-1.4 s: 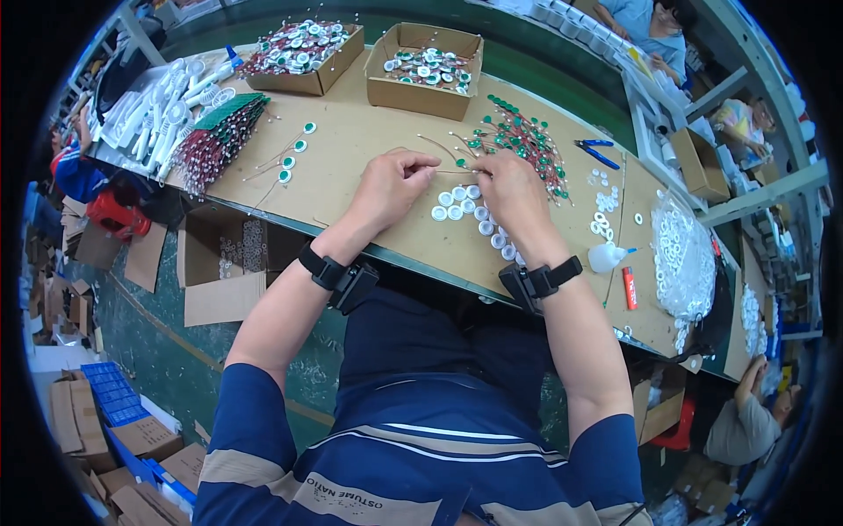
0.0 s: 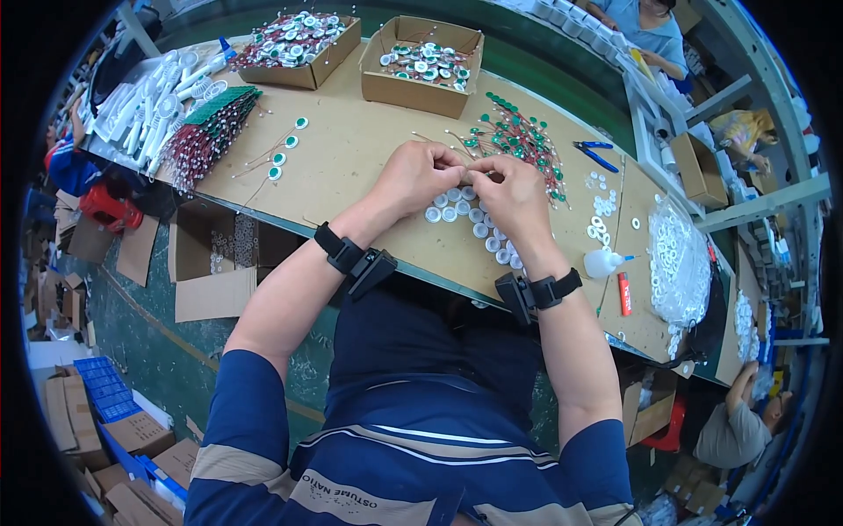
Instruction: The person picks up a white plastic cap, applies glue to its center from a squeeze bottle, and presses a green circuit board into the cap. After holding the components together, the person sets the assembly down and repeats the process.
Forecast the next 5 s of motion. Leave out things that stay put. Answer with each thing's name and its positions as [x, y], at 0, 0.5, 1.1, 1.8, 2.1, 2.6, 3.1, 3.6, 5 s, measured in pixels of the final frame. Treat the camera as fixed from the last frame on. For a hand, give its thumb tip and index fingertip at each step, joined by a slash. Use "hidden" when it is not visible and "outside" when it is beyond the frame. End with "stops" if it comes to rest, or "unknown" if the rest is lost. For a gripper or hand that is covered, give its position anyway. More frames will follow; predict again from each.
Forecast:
right hand: [472, 175]/[472, 166] [472, 175]/[472, 172] [468, 184]/[470, 187] [468, 174]/[467, 181] [467, 180]/[468, 187] [468, 182]/[472, 186] [480, 178]/[480, 167] [475, 176]/[468, 165] [397, 253]/[424, 207]

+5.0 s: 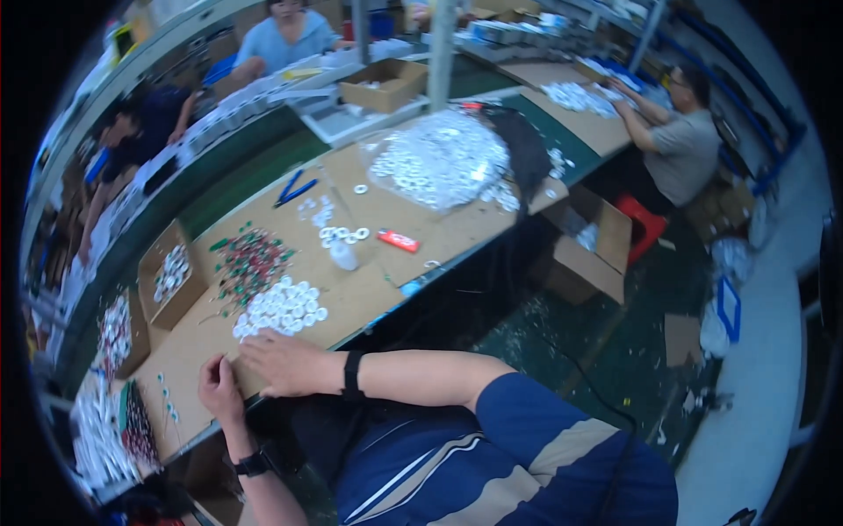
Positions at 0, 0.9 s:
right hand: [264, 392]/[246, 353] [246, 400]/[234, 358]

